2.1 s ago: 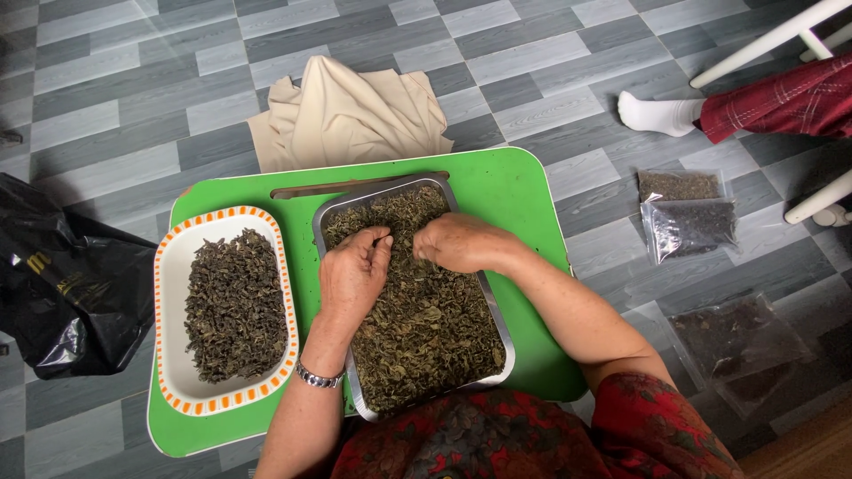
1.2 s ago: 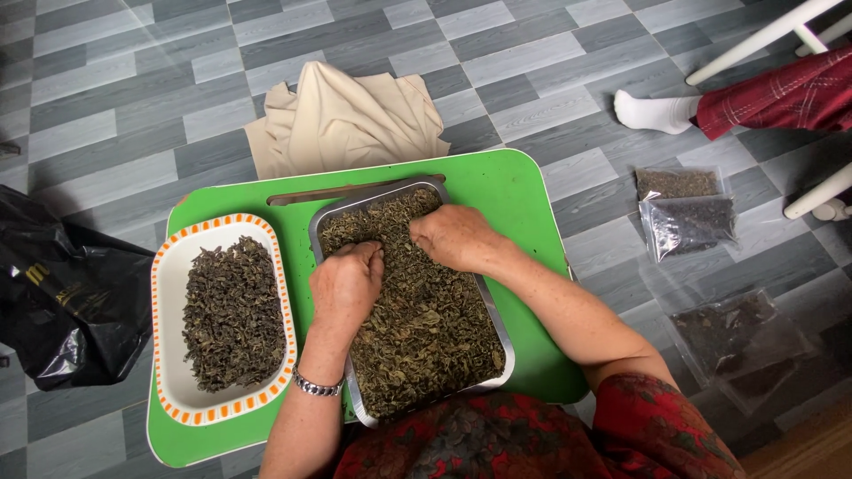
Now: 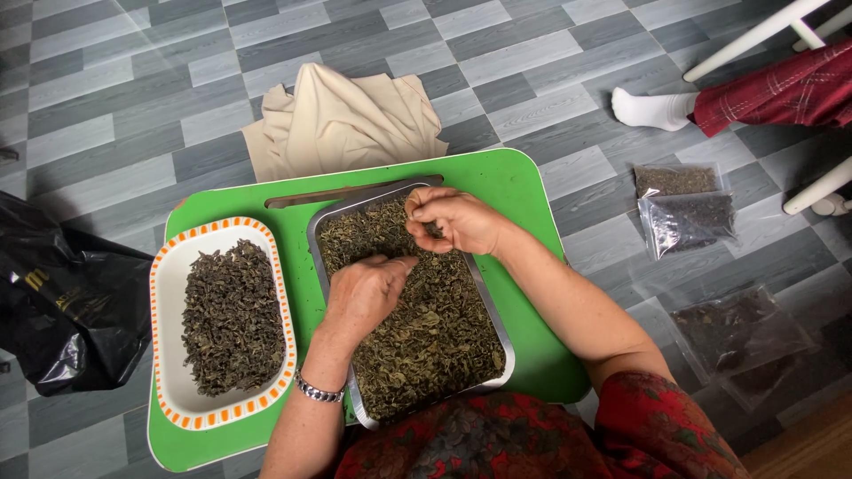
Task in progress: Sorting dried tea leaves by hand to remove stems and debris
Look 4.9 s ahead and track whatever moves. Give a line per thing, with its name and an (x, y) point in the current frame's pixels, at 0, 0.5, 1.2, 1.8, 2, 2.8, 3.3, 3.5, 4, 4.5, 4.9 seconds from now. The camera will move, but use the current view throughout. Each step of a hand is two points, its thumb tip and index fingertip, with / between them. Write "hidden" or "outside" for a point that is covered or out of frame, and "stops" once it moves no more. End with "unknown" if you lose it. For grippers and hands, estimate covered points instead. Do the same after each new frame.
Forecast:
left hand: (402, 269)/(400, 284) (405, 270)/(423, 272) (372, 263)/(381, 250) (373, 261)/(384, 251) (373, 261)/(384, 250) (381, 262)/(390, 253) (376, 260)/(386, 251) (374, 261)/(386, 251) (373, 256)/(384, 247) (383, 262)/(385, 250) (382, 260)/(384, 250)
right hand: (416, 213)/(415, 215) (423, 204)/(412, 213) (415, 238)/(409, 243) (410, 248)/(401, 248) (410, 239)/(406, 244) (410, 247)/(402, 250) (410, 239)/(404, 242) (402, 237)/(399, 237) (402, 232)/(398, 233) (412, 237)/(407, 243) (416, 245)/(409, 248)

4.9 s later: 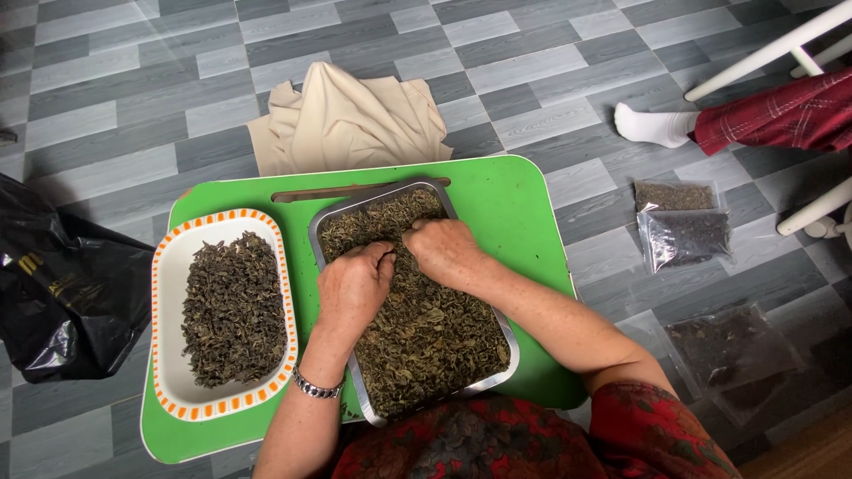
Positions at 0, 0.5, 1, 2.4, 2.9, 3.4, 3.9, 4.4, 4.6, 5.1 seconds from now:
small bunch of picked tea leaves: hidden hidden (428, 224) hidden (424, 241) (435, 231) (437, 230) (440, 228) (420, 238) (370, 264)
left hand: (388, 258)/(390, 248) (387, 259)/(389, 249) (384, 263)/(386, 256) (379, 258)/(382, 251) (391, 262)/(394, 254) (420, 292)/(425, 283) (418, 294)/(421, 289) (402, 265)/(411, 273) (383, 248)/(394, 254) (357, 239)/(364, 240)
right hand: (421, 244)/(413, 247) (421, 233)/(413, 238) (425, 209)/(415, 205) (406, 244)/(402, 247) (417, 219)/(407, 226) (422, 196)/(422, 222) (420, 195)/(423, 223) (425, 192)/(426, 219) (416, 207)/(419, 229) (423, 294)/(433, 290)

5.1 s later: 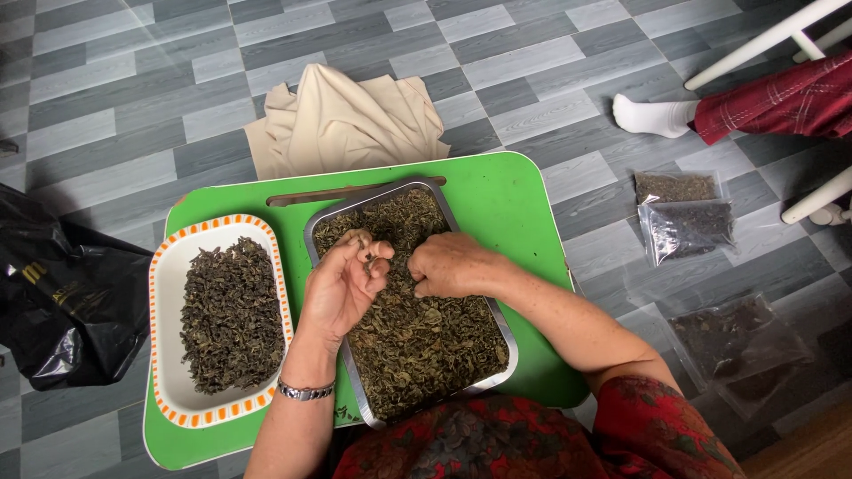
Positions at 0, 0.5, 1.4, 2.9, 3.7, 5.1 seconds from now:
small bunch of picked tea leaves: (366, 266) (362, 264) (360, 261) (354, 262) (337, 261) hidden
left hand: (352, 241)/(360, 242) (356, 244)/(364, 233) (354, 239)/(366, 231) (348, 237)/(359, 229) (319, 238)/(328, 225) (188, 317)/(168, 286)
right hand: (421, 295)/(431, 291) (419, 275)/(426, 285) (398, 236)/(398, 255) (404, 281)/(404, 284) (391, 218)/(384, 235) (371, 184)/(384, 191)

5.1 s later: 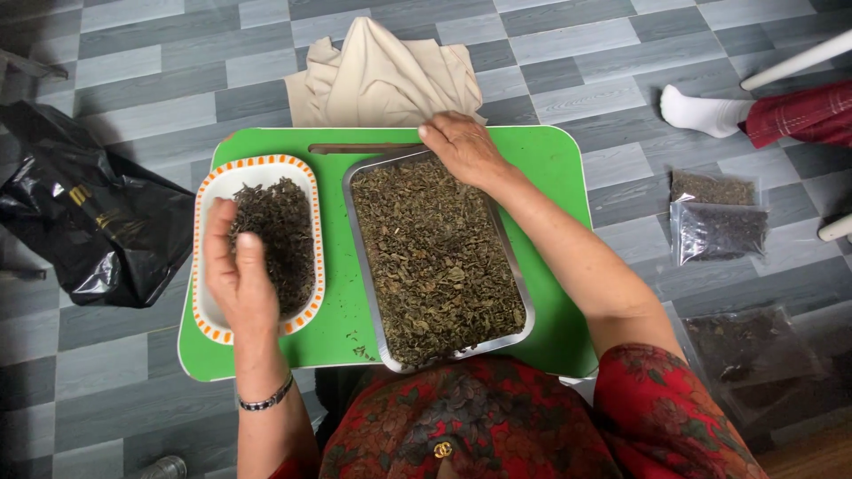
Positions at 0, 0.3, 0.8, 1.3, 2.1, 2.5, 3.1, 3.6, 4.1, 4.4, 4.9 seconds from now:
white dish with orange-striped rim: (258, 247) (258, 247) (258, 247) (258, 247) (258, 247) (258, 247) (258, 247) (280, 264) (286, 255) (297, 250) (294, 239)
left hand: (248, 233)/(229, 202) (381, 206)/(382, 194) (431, 189)/(433, 175) (365, 217)/(376, 202) (299, 113)/(278, 142) (308, 119)/(288, 134) (308, 126)/(284, 145) (220, 246)/(206, 223) (231, 257)/(231, 227) (244, 240)/(245, 215) (398, 203)/(404, 189)
right hand: (424, 130)/(434, 141) (442, 130)/(458, 156) (445, 132)/(450, 154) (449, 157)/(444, 148) (452, 148)/(446, 145) (449, 151)/(443, 146) (446, 155)/(441, 151) (450, 155)/(447, 150) (447, 155)/(439, 150) (447, 150)/(439, 148) (418, 176)/(405, 178)

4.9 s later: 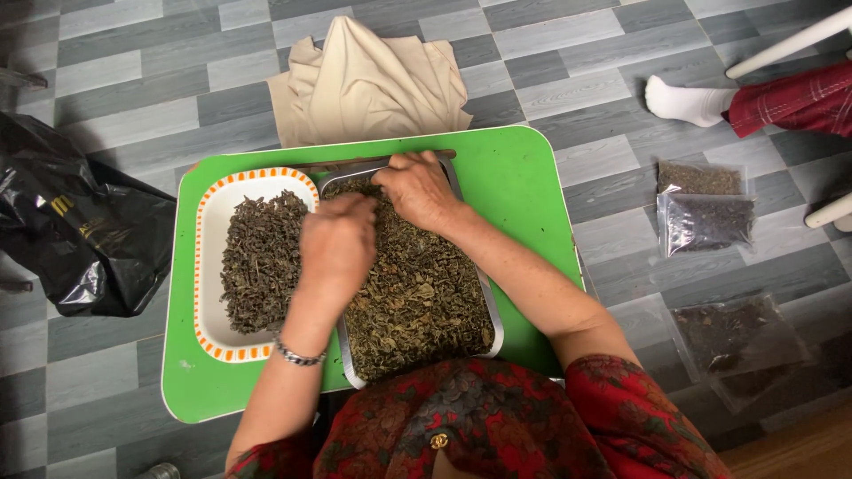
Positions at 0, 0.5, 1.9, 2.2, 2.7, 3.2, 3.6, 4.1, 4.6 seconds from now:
left hand: (366, 214)/(373, 200) (410, 242)/(411, 226) (329, 278)/(316, 251) (342, 267)/(339, 245) (417, 226)/(415, 200) (426, 221)/(409, 192) (427, 224)/(413, 198) (412, 211)/(409, 204) (403, 214)/(402, 199)
right hand: (390, 184)/(376, 187) (389, 182)/(384, 185) (405, 185)/(399, 191) (413, 157)/(408, 159) (412, 164)/(409, 155) (415, 159)/(411, 155) (423, 158)/(418, 153) (423, 191)/(413, 190) (420, 183)/(416, 191)

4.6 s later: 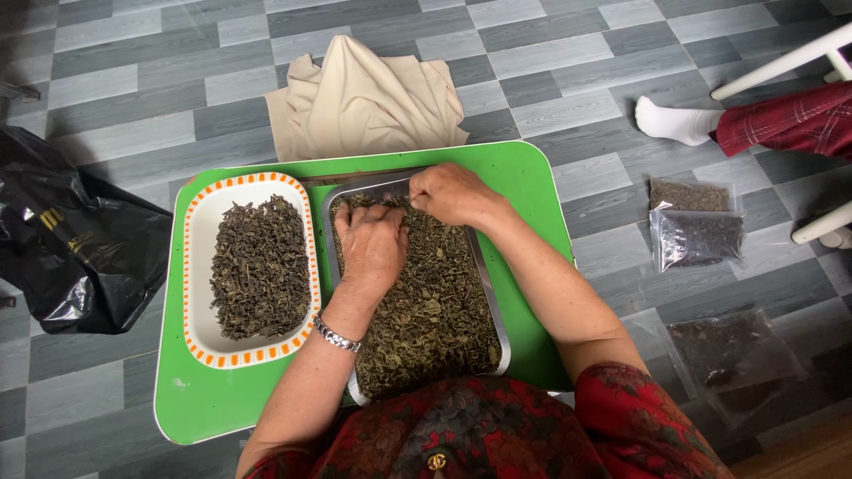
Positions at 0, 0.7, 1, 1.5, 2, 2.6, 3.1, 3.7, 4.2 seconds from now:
left hand: (403, 230)/(401, 216) (397, 225)/(394, 207) (398, 222)/(393, 201) (418, 218)/(404, 195) (402, 213)/(407, 206) (402, 211)/(409, 202) (399, 207)/(403, 198) (385, 200)/(389, 180) (357, 206)/(362, 181)
right hand: (420, 201)/(416, 208) (412, 209)/(412, 213) (409, 199)/(407, 204) (403, 208)/(411, 211) (424, 215)/(429, 217) (420, 243)/(424, 229) (422, 228)/(420, 224) (430, 205)/(424, 211) (429, 200)/(418, 203)

